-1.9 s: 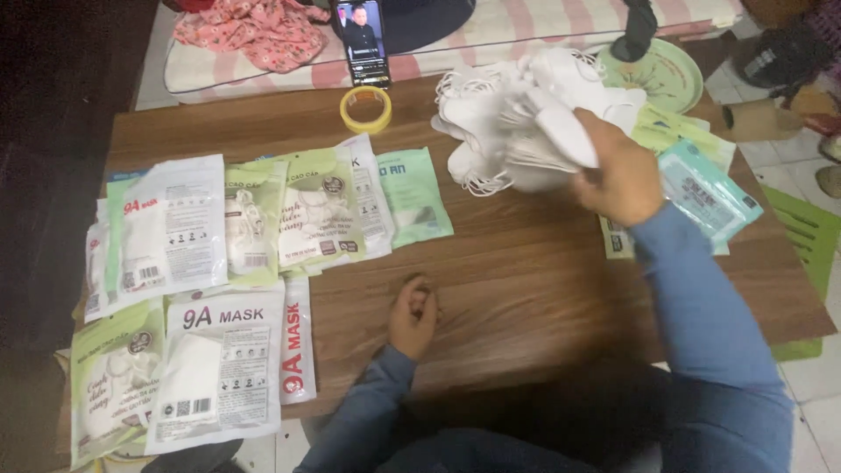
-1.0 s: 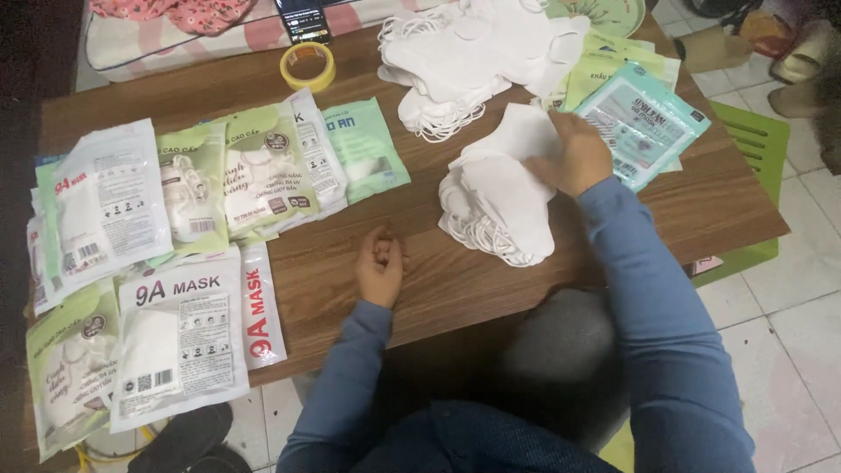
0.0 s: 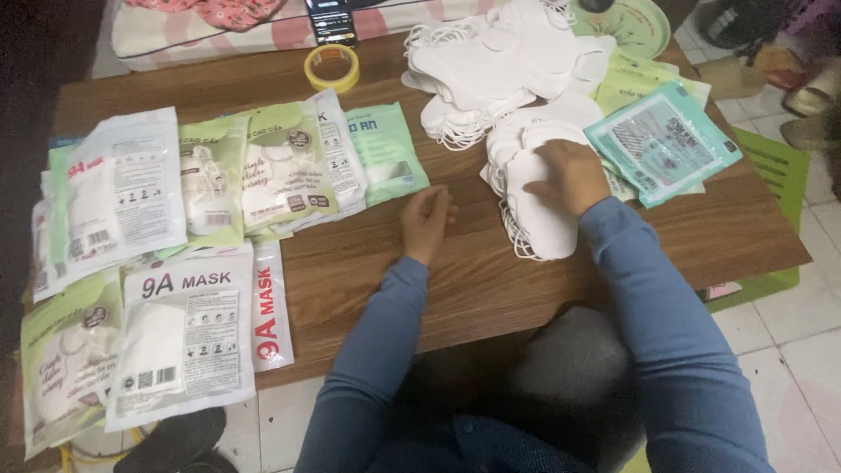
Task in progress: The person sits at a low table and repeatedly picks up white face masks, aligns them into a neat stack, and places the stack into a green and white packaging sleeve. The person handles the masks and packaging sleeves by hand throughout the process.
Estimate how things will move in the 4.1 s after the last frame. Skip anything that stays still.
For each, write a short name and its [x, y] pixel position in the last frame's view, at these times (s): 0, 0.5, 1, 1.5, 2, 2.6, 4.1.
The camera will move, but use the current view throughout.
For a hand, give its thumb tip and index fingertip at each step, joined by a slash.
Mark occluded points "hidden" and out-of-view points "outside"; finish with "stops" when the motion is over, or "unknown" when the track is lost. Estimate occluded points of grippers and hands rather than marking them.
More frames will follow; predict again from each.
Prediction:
white face mask: [541, 204] [519, 221] [444, 242] [462, 241] [456, 232] hidden hidden
white face mask: hidden hidden [535, 216] [534, 225] [531, 263] [475, 247] [465, 243]
left hand: [445, 194]/[447, 187] [462, 202]/[461, 184] [427, 199]/[434, 193] [439, 204]/[444, 202] [438, 199]/[443, 196] [453, 207]/[458, 204] [444, 204]/[450, 202]
right hand: [530, 185]/[537, 150] [500, 192]/[502, 181] [542, 182]/[548, 151] [529, 193]/[529, 175] [517, 229]/[512, 216] [480, 210]/[481, 204] [558, 173]/[555, 165]

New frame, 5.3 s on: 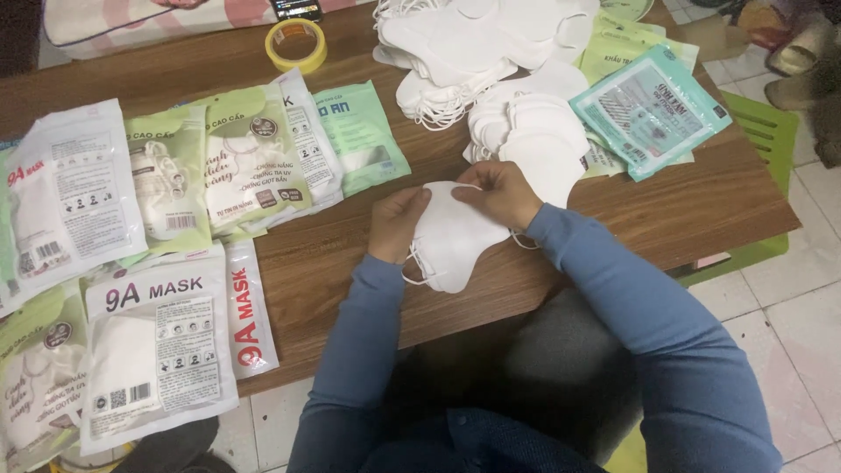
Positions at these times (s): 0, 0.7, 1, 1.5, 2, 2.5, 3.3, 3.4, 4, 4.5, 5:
white face mask: [456, 231] [448, 228] [446, 229] [446, 229] [445, 228] [444, 229] [439, 227] [437, 226] hidden hidden hidden
white face mask: hidden [533, 188] [533, 188] [533, 183] [533, 183] [527, 188] [525, 200] [520, 205] [454, 232] [445, 225] [445, 229]
left hand: [427, 189]/[431, 187] [417, 186]/[421, 185] [418, 186]/[423, 187] [416, 187]/[421, 186] [417, 188]/[421, 187] [416, 188]/[421, 187] [414, 185]/[417, 185] [410, 185]/[414, 184] [424, 190]/[430, 190] [417, 188]/[421, 186] [418, 190]/[421, 188]
right hand: [455, 191]/[454, 186] [534, 170]/[536, 131] [534, 167]/[534, 138] [545, 150]/[541, 140] [540, 145]/[538, 127] [526, 170]/[521, 144] [514, 174]/[516, 165] [508, 182]/[503, 176] [448, 203]/[449, 200] [500, 154]/[498, 141] [529, 167]/[526, 138]

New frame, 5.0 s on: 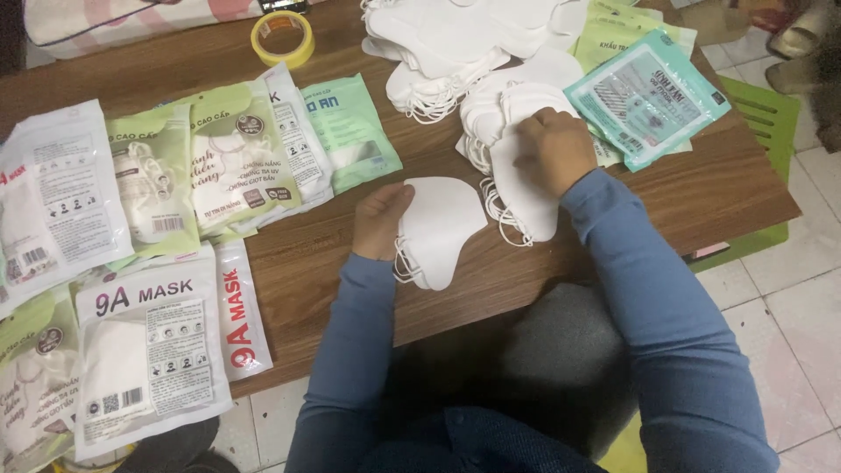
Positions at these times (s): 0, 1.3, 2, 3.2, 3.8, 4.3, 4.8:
white face mask: [524, 187] [521, 217] [448, 233] [442, 227] [444, 236] [444, 239] [428, 238]
white face mask: hidden hidden hidden [529, 190] [530, 181] [530, 179] [486, 225]
left hand: [410, 188]/[413, 186] [406, 187]/[407, 187] [422, 191]/[422, 188] [418, 194]/[415, 186] [427, 204]/[430, 191] [426, 206]/[435, 197] [426, 189]/[433, 186]
right hand: [524, 161]/[520, 132] [507, 187]/[506, 175] [439, 192]/[444, 189] [536, 154]/[534, 136] [539, 139]/[532, 126] [545, 137]/[541, 133] [481, 173]/[473, 163]

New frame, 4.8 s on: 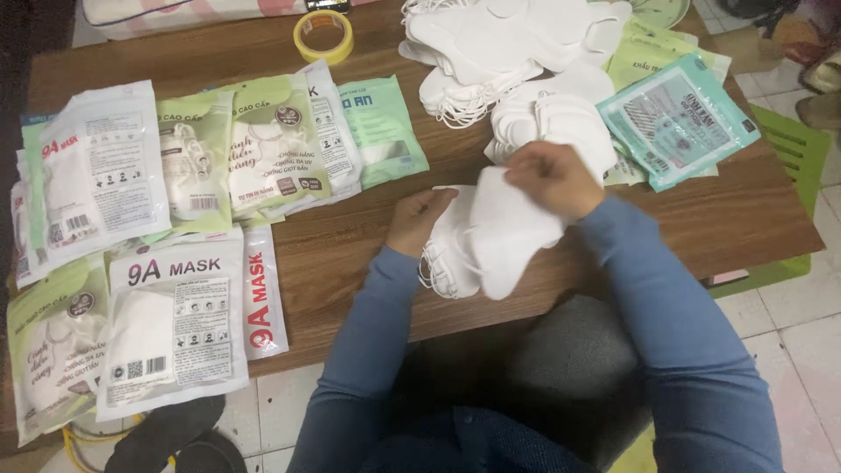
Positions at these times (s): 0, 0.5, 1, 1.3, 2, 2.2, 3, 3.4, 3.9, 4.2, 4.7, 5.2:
white face mask: [510, 231] [477, 239] [472, 232] [473, 231] [473, 232] [473, 233] [459, 236] hidden hidden hidden hidden hidden
white face mask: hidden hidden [553, 192] [554, 193] [552, 193] [552, 194] [515, 230] [483, 239] [477, 234] stops
left hand: [452, 191]/[458, 188] [457, 197]/[457, 199] [451, 193]/[450, 195] [452, 195]/[452, 196] [453, 197]/[452, 197] [453, 195]/[452, 197] [455, 193]/[456, 194] [467, 201]/[467, 200] [458, 199]/[458, 199] [453, 192]/[457, 192] stops
right hand: [509, 179]/[502, 169] [480, 189]/[476, 182] [560, 166]/[564, 137] [561, 166]/[564, 140] [563, 164]/[565, 138] [566, 161]/[564, 142] [512, 177]/[514, 165] [479, 193]/[481, 183] [558, 169]/[563, 137] [559, 174]/[566, 138] [569, 167]/[575, 138] [583, 120]/[592, 118]

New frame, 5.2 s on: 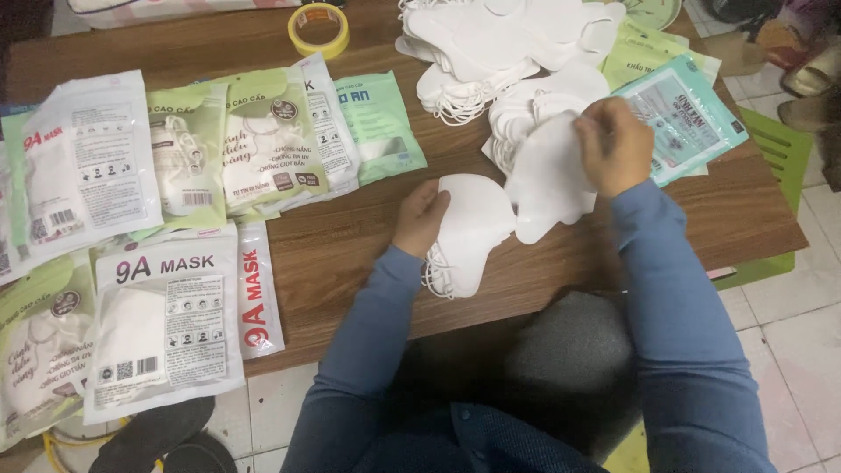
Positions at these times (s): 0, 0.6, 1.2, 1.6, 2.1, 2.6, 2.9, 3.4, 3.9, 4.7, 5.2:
white face mask: [552, 179] [554, 227] [481, 235] [474, 231] [476, 232] [469, 233] [465, 237] hidden hidden hidden hidden
white face mask: hidden hidden hidden hidden [550, 193] [550, 190] [555, 160] [475, 238] [473, 235] [468, 233] hidden
white face mask: hidden hidden hidden hidden hidden hidden hidden hidden [567, 161] [553, 193] [481, 222]
left hand: [447, 190]/[452, 181] [447, 191]/[453, 183] [456, 191]/[462, 189] [453, 192]/[458, 179] [460, 203]/[462, 181] [453, 199]/[461, 190] [449, 201]/[462, 194] [459, 193]/[460, 195] [460, 193]/[458, 195] [454, 186]/[449, 186] [446, 181]/[454, 183]
right hand: [577, 119]/[587, 117] [541, 156]/[544, 143] [474, 187]/[474, 180] [469, 195]/[472, 176] [562, 143]/[560, 128] [570, 158]/[574, 143] [588, 117]/[596, 112] [471, 186]/[471, 177] [559, 146]/[579, 108] [570, 133]/[567, 122] [482, 173]/[478, 168]

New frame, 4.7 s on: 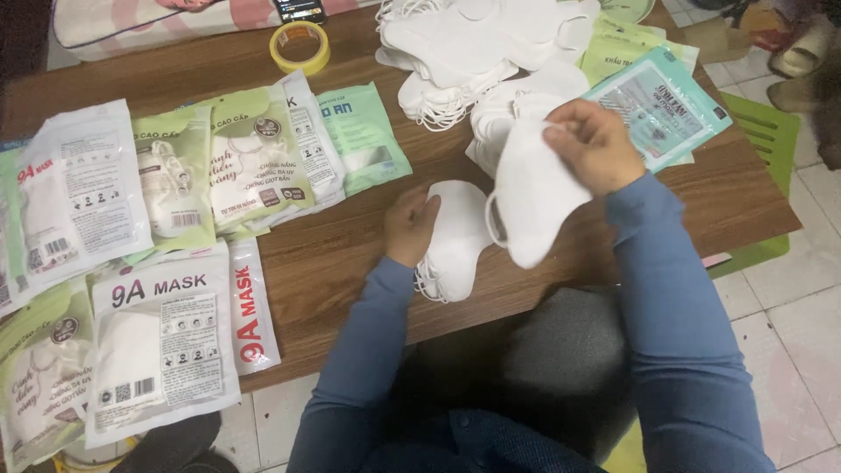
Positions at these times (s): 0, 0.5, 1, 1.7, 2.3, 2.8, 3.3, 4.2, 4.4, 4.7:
white face mask: [536, 192] [468, 225] [462, 223] [462, 230] [457, 231] hidden hidden hidden hidden hidden
white face mask: hidden hidden hidden [545, 158] [547, 162] [464, 228] [462, 231] [459, 236] stops
right hand: [548, 132]/[544, 121] [466, 177]/[462, 172] [497, 148]/[491, 140] [538, 155]/[561, 114] [556, 133]/[563, 123] [463, 193]/[464, 185] [494, 145]/[488, 135] [541, 150]/[546, 115] [546, 150]/[550, 120] [560, 110]/[562, 100]

